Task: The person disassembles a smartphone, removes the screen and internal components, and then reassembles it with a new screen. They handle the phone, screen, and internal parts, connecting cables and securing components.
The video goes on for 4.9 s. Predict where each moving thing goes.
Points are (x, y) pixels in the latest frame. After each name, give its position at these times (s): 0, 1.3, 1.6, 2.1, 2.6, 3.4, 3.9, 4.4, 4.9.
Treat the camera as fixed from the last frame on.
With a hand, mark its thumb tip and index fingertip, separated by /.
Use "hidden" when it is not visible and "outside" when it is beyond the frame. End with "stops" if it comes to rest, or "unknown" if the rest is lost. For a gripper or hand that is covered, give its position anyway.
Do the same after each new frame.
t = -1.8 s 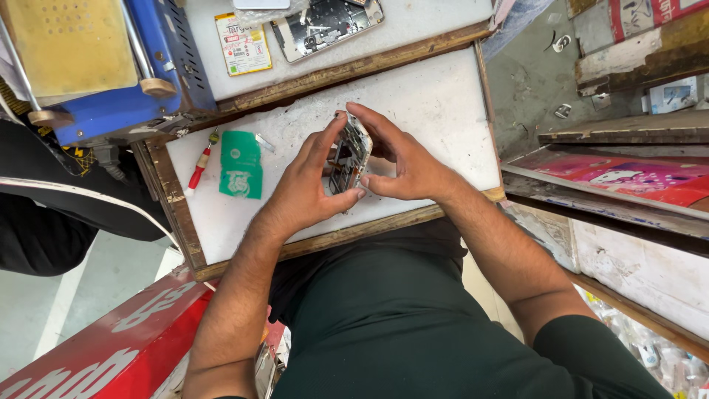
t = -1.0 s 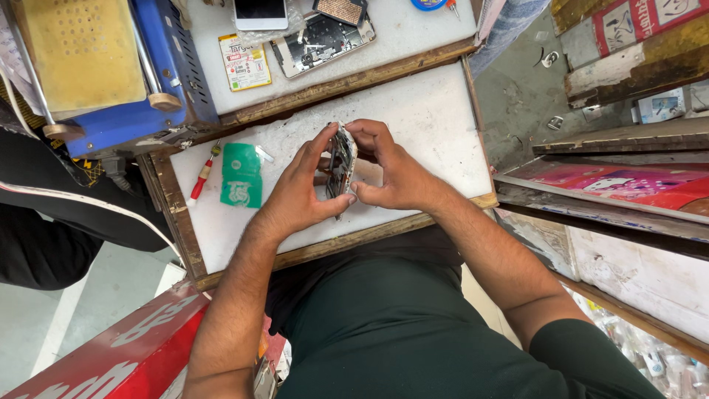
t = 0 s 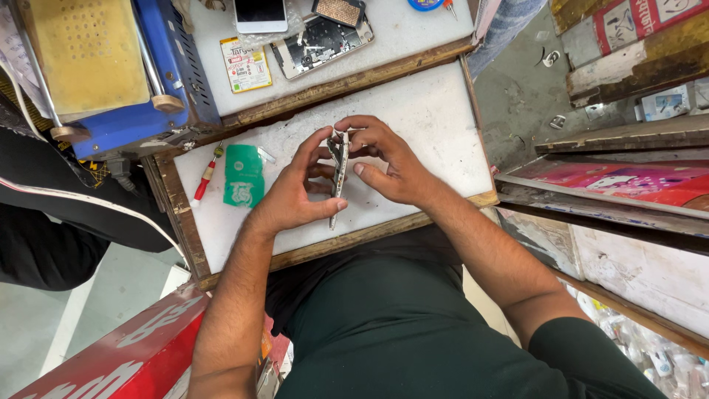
smartphone chassis: (338, 174) (347, 161) (355, 163) (362, 141) (348, 147) (353, 137) (354, 129) stops
phone screen with orange flex cable: (342, 176) hidden hidden hidden (351, 154) (356, 144) (357, 138) stops
small broken screen strip: hidden hidden hidden hidden hidden (188, 138) (174, 143) stops
left hand: (343, 209)/(329, 129) (341, 192)/(354, 144) (355, 196)/(367, 152) (352, 178)/(338, 145) (338, 167)/(332, 149) (198, 145)/(191, 152) (316, 145)/(305, 137) (347, 122)/(343, 110) (349, 122)/(345, 112)
right hand: (357, 168)/(353, 146) (383, 160)/(381, 111) (388, 160)/(375, 124) (384, 156)/(385, 117) (347, 143)/(358, 124) (375, 119)/(372, 109) (380, 108)/(372, 98) (377, 112)/(361, 100) (377, 118)/(367, 103)

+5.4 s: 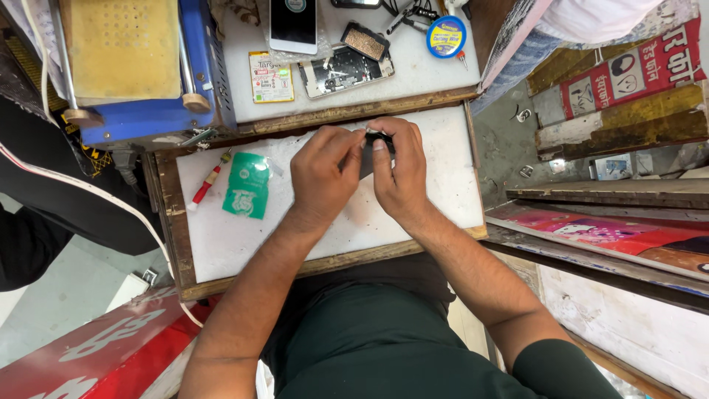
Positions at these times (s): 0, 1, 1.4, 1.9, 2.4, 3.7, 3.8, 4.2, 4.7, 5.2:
smartphone chassis: (369, 145) (377, 153) (374, 155) (364, 165) (376, 159) (373, 157) (365, 164) (368, 164) (378, 165) (380, 160)
phone screen with orange flex cable: (367, 158) (381, 158) (380, 157) (366, 169) (382, 161) (377, 159) (366, 168) (369, 167) (381, 168) (385, 162)
left hand: (361, 141)/(362, 133) (373, 164)/(380, 150) (382, 164)/(382, 158) (359, 130)/(359, 126) (382, 172)/(384, 163) (371, 150)/(372, 147) (331, 108)/(330, 109) (208, 14)/(205, 5) (376, 180)/(374, 175) (383, 172)/(384, 165)
right hand: (380, 143)/(375, 126) (396, 149)/(393, 145) (397, 155)/(394, 149) (391, 155)/(392, 151) (398, 152)/(399, 149) (399, 150)/(399, 146) (400, 152)/(401, 146) (403, 150)/(404, 146) (404, 159)/(406, 153) (400, 158)/(402, 153)

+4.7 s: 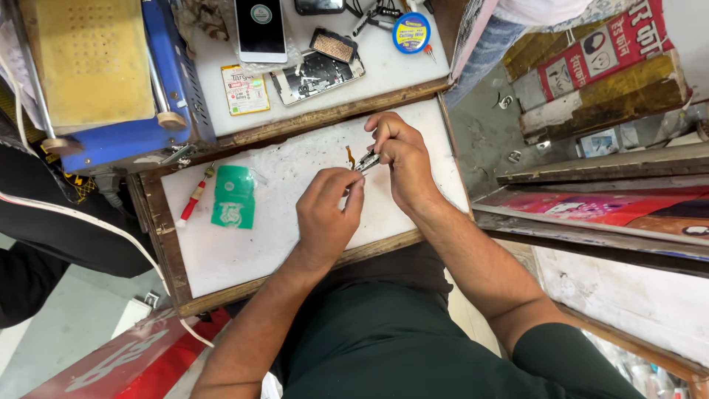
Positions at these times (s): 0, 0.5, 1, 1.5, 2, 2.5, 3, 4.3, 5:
smartphone chassis: (360, 168) (361, 163) (357, 166) (346, 162) (353, 172) (353, 172) (348, 179) (346, 187) (350, 194)
phone screen with orange flex cable: (363, 171) (366, 165) (361, 168) (350, 165) (357, 177) (356, 177) (352, 185) (366, 185) (369, 193)
left hand: (359, 183)/(356, 178) (365, 174)/(364, 168) (350, 184)/(349, 182) (339, 183)/(334, 181) (345, 192)/(344, 189) (327, 205)/(328, 200) (221, 184)/(223, 181) (359, 208)/(358, 157) (362, 212)/(355, 167)
right hand: (385, 160)/(386, 154) (381, 159)/(382, 154) (378, 161)/(377, 155) (357, 162)/(363, 151) (372, 174)/(376, 162) (376, 164)/(376, 155) (372, 172)/(372, 159) (369, 193)/(349, 137) (380, 158)/(372, 144)

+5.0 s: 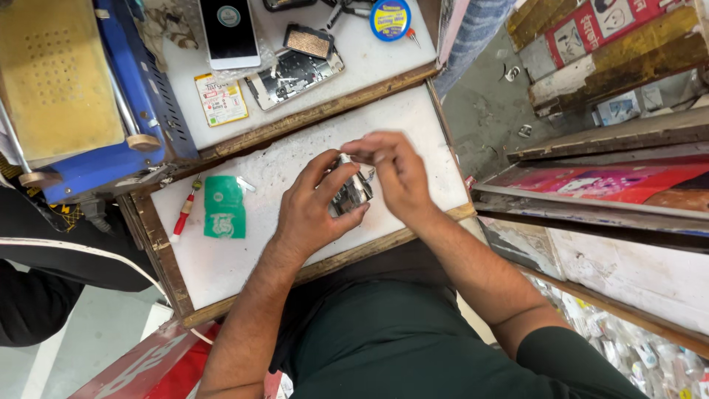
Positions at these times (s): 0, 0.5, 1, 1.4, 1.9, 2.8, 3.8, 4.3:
smartphone chassis: (349, 191) (345, 193) (348, 193) (350, 188) (339, 187) (346, 174) (297, 174) (291, 178)
phone screen with orange flex cable: (368, 188) (365, 189) (372, 188) (377, 186) (366, 183) hidden (340, 186) (339, 186)
left hand: (363, 207)/(351, 164) (363, 212)/(354, 169) (369, 211)/(363, 172) (371, 207)/(363, 166) (361, 202)/(332, 169) (358, 195)/(339, 153) (327, 192)/(285, 123) (313, 195)/(274, 130)
right hand: (377, 151)/(366, 138) (369, 191)/(352, 149) (370, 177)/(356, 152) (372, 165)/(374, 156) (359, 160)/(357, 154) (354, 151)/(355, 138) (356, 165)/(354, 152) (308, 207)/(311, 196)

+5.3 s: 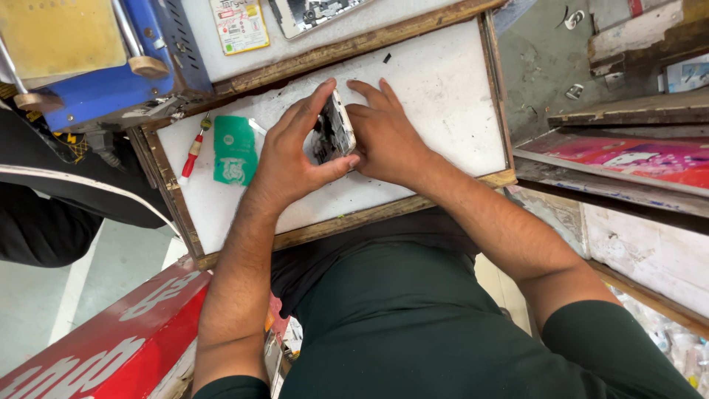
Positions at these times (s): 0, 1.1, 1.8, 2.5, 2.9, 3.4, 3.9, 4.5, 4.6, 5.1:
smartphone chassis: (331, 133) (318, 113) (326, 136) (351, 151) (351, 151) (360, 148) (369, 146) (354, 149) stops
phone screen with orange flex cable: hidden (358, 154) (425, 85) (434, 68) stops
left hand: (357, 164)/(332, 81) (355, 132)/(297, 60) (341, 165)/(318, 89) (321, 160)/(290, 120) (308, 154)/(287, 123) (342, 162)/(344, 130) (373, 139)/(368, 107) (328, 112)/(317, 76) (334, 148)/(326, 110) (350, 184)/(341, 143)
right hand: (351, 156)/(343, 129) (361, 176)/(361, 135) (417, 118)/(432, 86) (427, 45)/outside (396, 105)/(388, 86) (393, 159)/(380, 117) (397, 138)/(387, 110) (398, 141)/(397, 115) (399, 150)/(396, 124) (403, 151)/(401, 123)

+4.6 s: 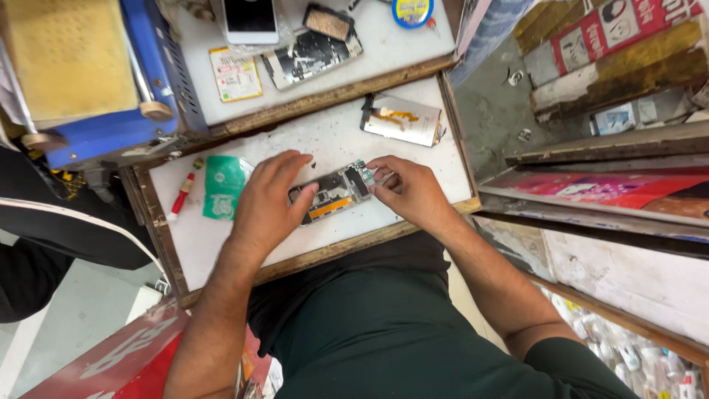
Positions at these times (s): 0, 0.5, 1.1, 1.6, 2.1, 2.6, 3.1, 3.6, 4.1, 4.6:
smartphone chassis: (332, 193) (338, 191) (334, 182) (322, 187) (286, 199) (296, 201) (300, 199) (297, 194) (317, 202) (305, 184)
left hand: (315, 189)/(307, 155) (329, 222)/(321, 184) (321, 171)/(308, 132) (319, 183)/(296, 144) (264, 196)/(281, 158) (277, 203)/(291, 157) (283, 192)/(297, 153) (276, 187)/(293, 146) (315, 189)/(322, 153) (299, 170)/(295, 136)
right hand: (373, 190)/(370, 167) (378, 191)/(375, 165) (357, 173)/(351, 135) (345, 175)/(337, 133) (348, 174)/(338, 157) (318, 174)/(319, 140) (321, 150)/(324, 144) (379, 144)/(372, 129) (334, 149)/(333, 137) (348, 136)/(349, 137)

